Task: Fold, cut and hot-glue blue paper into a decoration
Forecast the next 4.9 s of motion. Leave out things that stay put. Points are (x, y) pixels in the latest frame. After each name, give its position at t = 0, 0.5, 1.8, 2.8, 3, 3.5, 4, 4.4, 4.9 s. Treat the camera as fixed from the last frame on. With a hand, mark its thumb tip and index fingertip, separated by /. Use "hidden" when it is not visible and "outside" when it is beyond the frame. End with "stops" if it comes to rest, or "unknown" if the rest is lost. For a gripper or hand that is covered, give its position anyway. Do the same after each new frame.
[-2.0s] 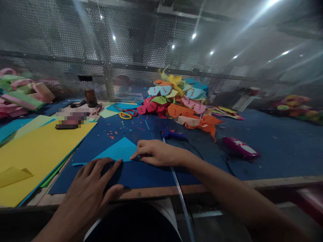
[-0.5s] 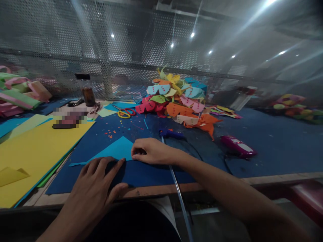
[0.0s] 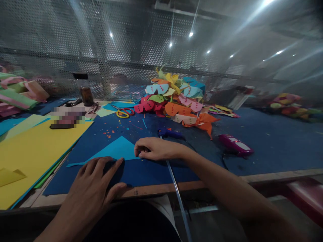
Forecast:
left hand: (124, 182)/(123, 160) (123, 181)/(123, 160) (118, 183)/(117, 161) (111, 185)/(112, 163) (111, 185)/(111, 163) (109, 185)/(108, 163) (107, 186)/(108, 163) (104, 164)/(107, 163) (108, 159)/(107, 162)
right hand: (143, 155)/(136, 157) (148, 156)/(137, 157) (134, 160)/(126, 161) (135, 160)/(126, 160) (135, 160)/(126, 160) (135, 160)/(126, 160) (134, 162)/(126, 160) (135, 158)/(128, 159) (136, 157)/(132, 159)

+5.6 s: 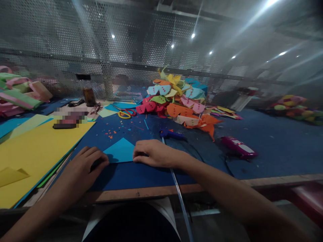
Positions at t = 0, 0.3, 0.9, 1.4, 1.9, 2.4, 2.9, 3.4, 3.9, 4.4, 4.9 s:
left hand: (111, 160)/(106, 165) (108, 159)/(105, 163) (106, 157)/(104, 160) (105, 160)/(106, 162) (95, 174)/(106, 170) (108, 176)/(108, 169) (115, 182)/(113, 166) (118, 180)/(116, 164) (120, 180)/(121, 162) (118, 183)/(119, 162) (118, 185)/(117, 163)
right hand: (135, 160)/(135, 162) (135, 158)/(135, 160) (136, 156)/(135, 158) (137, 157)/(135, 159) (138, 159)/(135, 160) (139, 159)/(136, 159) (139, 158)/(134, 159) (137, 160)/(130, 160) (136, 162)/(125, 162) (136, 159)/(132, 160) (140, 158)/(138, 159)

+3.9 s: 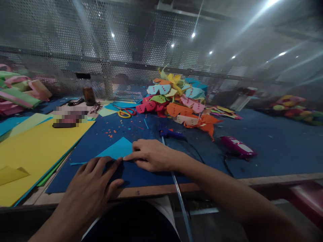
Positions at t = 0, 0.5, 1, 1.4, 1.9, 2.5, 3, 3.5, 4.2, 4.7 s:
left hand: (120, 179)/(121, 161) (118, 182)/(118, 161) (117, 184)/(116, 162) (115, 183)/(115, 162) (113, 183)/(114, 162) (112, 185)/(112, 162) (111, 185)/(112, 162) (111, 184)/(112, 162) (112, 182)/(112, 162) (109, 165)/(112, 161)
right hand: (135, 161)/(125, 161) (136, 158)/(132, 159) (140, 157)/(138, 158) (142, 158)/(141, 157) (144, 157)/(144, 156) (144, 157)/(145, 156) (145, 157)/(146, 156) (147, 157)/(149, 155) (138, 160)/(140, 156) (137, 158)/(138, 158)

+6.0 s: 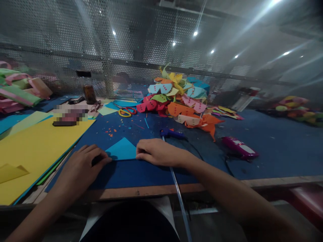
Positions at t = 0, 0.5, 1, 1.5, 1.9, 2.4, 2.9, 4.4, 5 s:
left hand: (112, 156)/(107, 161) (107, 154)/(105, 157) (105, 155)/(105, 158) (105, 157)/(109, 159) (104, 165)/(110, 163) (116, 174)/(115, 160) (116, 176)/(120, 160) (114, 177)/(118, 160) (113, 178)/(118, 160)
right hand: (137, 157)/(139, 158) (138, 156)/(140, 157) (138, 157)/(139, 156) (140, 156)/(140, 156) (142, 158)/(140, 158) (140, 159)/(128, 157) (138, 160)/(123, 160) (144, 157)/(143, 158) (148, 157)/(147, 156)

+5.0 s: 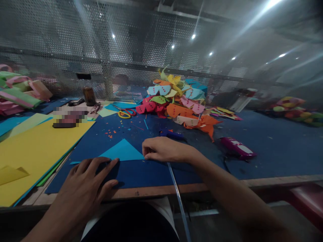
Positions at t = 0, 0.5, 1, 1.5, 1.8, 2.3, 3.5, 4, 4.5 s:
blue paper triangle: (122, 151) (122, 151) (121, 151) (122, 151) (120, 151) (120, 151) (121, 152) (118, 144) (118, 133)
left hand: (113, 179)/(118, 161) (114, 180)/(117, 160) (113, 179)/(117, 160) (114, 180)/(117, 161) (114, 179)/(117, 161) (114, 180)/(117, 161) (114, 180)/(117, 160) (108, 167)/(110, 163) (124, 143)/(123, 150)
right hand: (147, 158)/(146, 157) (147, 158)/(147, 157) (149, 158)/(149, 157) (146, 156)/(147, 156) (131, 160)/(125, 160) (135, 160)/(128, 161) (137, 160)/(138, 158) (134, 150)/(137, 150) (130, 149)/(134, 150)

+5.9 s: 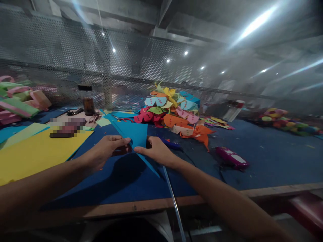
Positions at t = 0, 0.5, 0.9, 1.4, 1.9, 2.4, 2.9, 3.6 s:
blue paper triangle: (135, 136) (135, 136) (135, 138) (134, 137) (135, 140) (133, 140) stops
left hand: (134, 138)/(129, 147) (137, 139)/(130, 147) (134, 137)/(124, 148) (135, 142)/(130, 148) (137, 145)/(131, 152) (137, 146)/(131, 151) (137, 150)/(131, 151) (139, 148)/(134, 152)
right hand: (132, 149)/(138, 149) (134, 148)/(137, 148) (132, 152)/(134, 149) (133, 151)/(136, 150) (143, 136)/(144, 134) (137, 144)/(134, 135) (133, 150)/(126, 136) (137, 142)/(132, 132)

